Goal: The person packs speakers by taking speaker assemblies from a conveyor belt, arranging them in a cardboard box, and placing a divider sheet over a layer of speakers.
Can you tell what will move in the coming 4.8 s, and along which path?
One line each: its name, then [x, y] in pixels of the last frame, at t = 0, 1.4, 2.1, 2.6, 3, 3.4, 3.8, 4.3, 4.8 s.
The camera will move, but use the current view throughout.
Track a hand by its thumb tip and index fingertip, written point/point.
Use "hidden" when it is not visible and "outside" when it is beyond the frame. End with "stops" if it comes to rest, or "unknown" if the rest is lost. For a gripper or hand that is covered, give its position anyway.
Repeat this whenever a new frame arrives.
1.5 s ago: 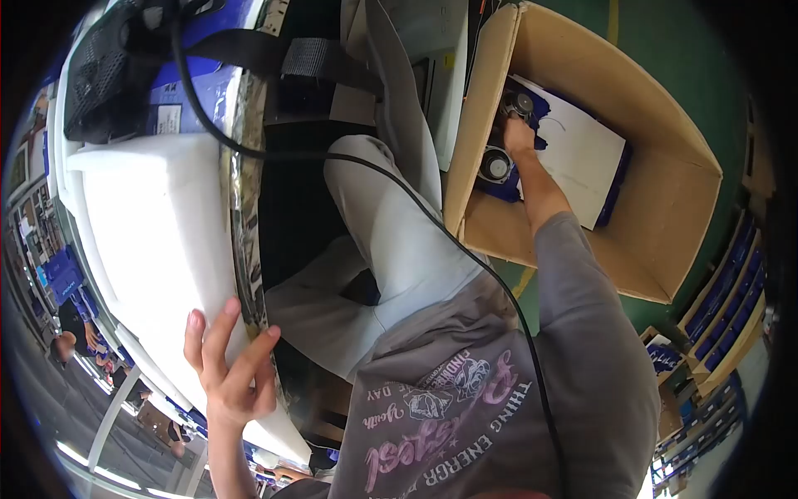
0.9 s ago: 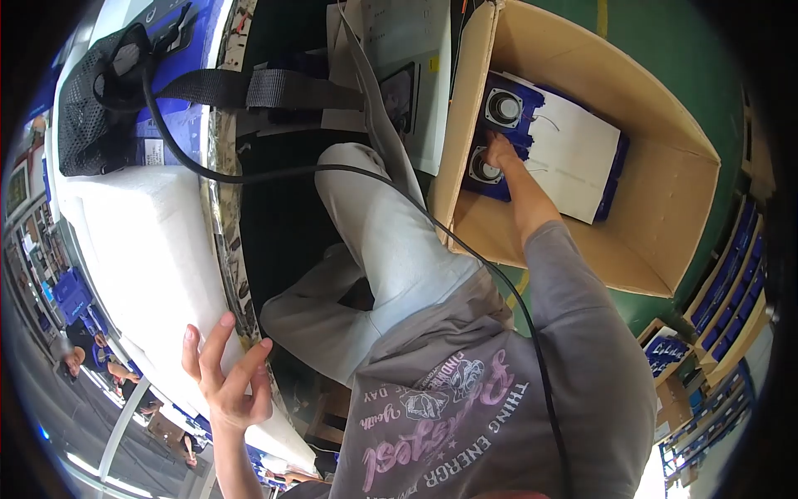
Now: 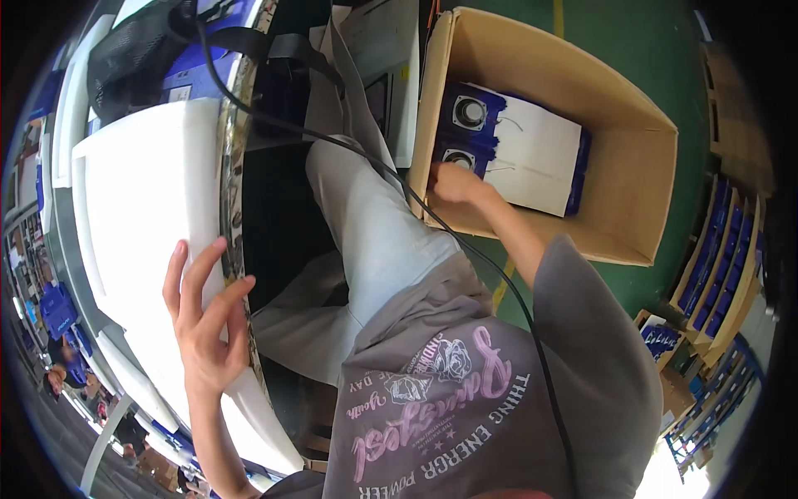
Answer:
white foam tray: hidden [136, 356] [132, 350] [128, 345] [127, 342] [126, 338] [125, 335] [124, 329] [122, 323]
left hand: [222, 313]/[243, 289] [155, 374]/[150, 372] [152, 371]/[140, 376] [150, 372]/[140, 370] [151, 371]/[138, 370] [149, 369]/[133, 369] [147, 368]/[134, 364] [141, 364]/[128, 363] [142, 362]/[129, 355]
right hand: [433, 183]/[428, 177] [446, 186]/[459, 193] [447, 190]/[461, 194] [448, 187]/[462, 193] [447, 189]/[459, 194] [451, 186]/[461, 192] [448, 188]/[460, 193] stops

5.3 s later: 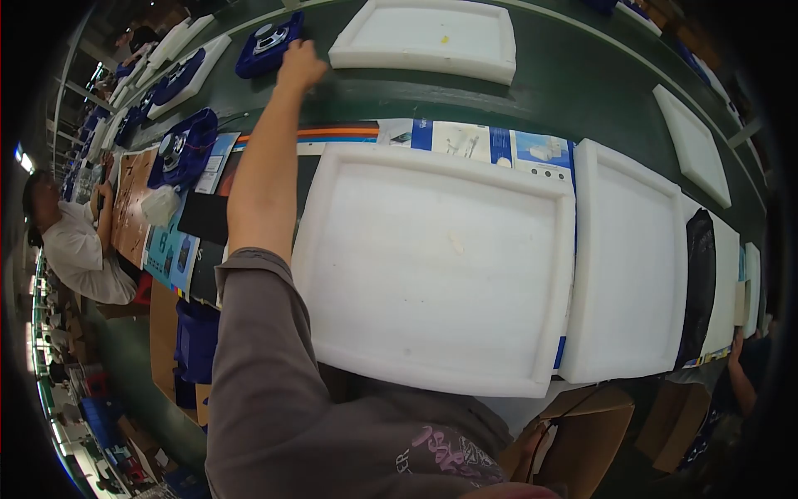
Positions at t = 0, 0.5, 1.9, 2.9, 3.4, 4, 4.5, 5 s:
blue speaker assembly: [268, 44] [292, 33] [674, 458] [519, 457] [513, 447] [507, 442] [502, 440] [512, 441]
left hand: [318, 61]/[309, 41] [312, 52]/[289, 40] [601, 458]/[610, 456] [615, 380]/[640, 354] [608, 373]/[633, 334] [594, 352]/[625, 301] [595, 352]/[626, 301] [603, 371]/[630, 330]
right hand: [542, 418]/[533, 424] [539, 425]/[530, 430] [622, 488]/[636, 460] [512, 468]/[510, 465] [500, 458]/[497, 456] [504, 448]/[508, 452] [499, 442]/[500, 448] [528, 422]/[529, 417]

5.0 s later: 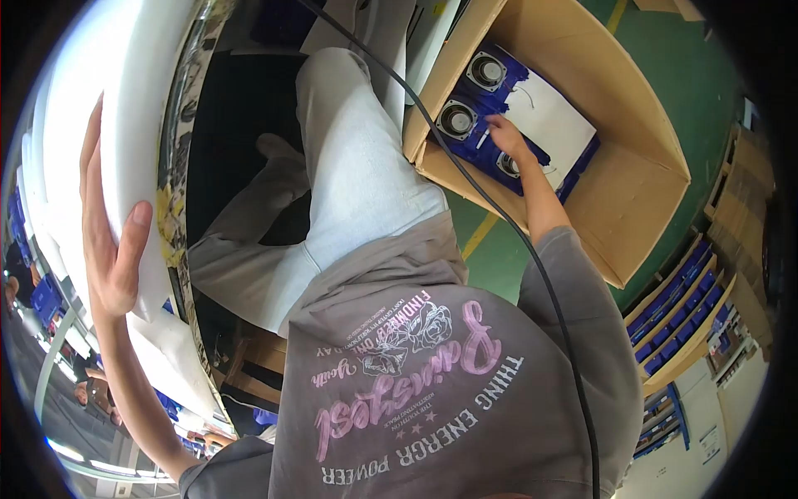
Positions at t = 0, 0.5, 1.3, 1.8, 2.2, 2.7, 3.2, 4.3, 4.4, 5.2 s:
left hand: [154, 212]/[120, 119] [152, 184]/[120, 107] [172, 170]/[153, 98] [155, 184]/[126, 100] [151, 190]/[121, 108] stops
right hand: [491, 125]/[487, 117] [498, 175]/[499, 179] [529, 145]/[527, 151] [527, 148]/[524, 156] [527, 149]/[527, 163] [525, 150]/[523, 162] [525, 151]/[520, 157] [527, 148]/[525, 161] stops

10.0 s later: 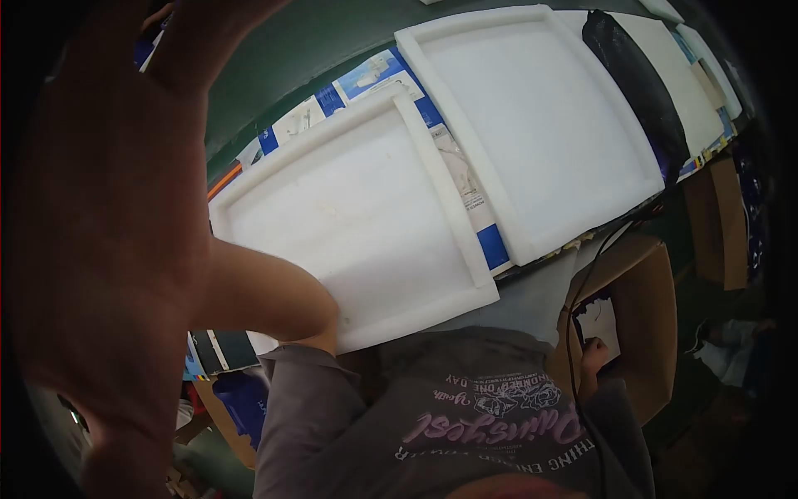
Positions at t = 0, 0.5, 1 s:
left hand: [120, 293]/[110, 246] [171, 267]/[171, 205] [170, 237]/[171, 178]

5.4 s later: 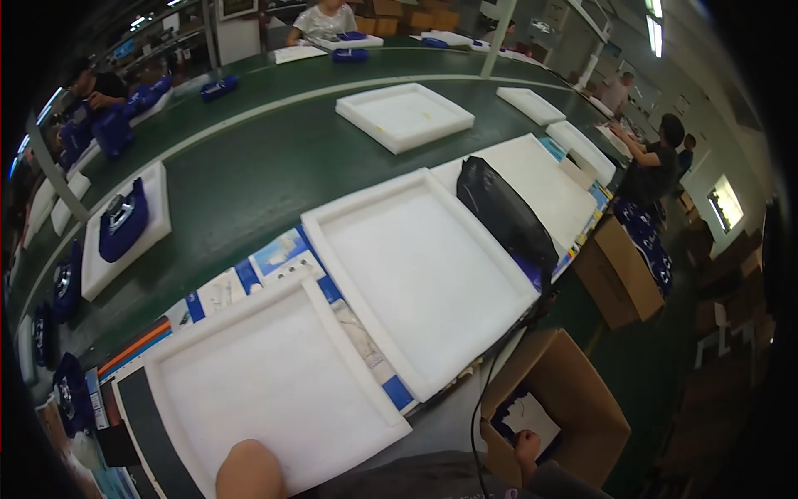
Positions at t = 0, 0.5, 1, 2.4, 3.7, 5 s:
blue speaker assembly: [123, 220] [123, 220] [123, 220] [344, 172] [546, 425] [526, 419]

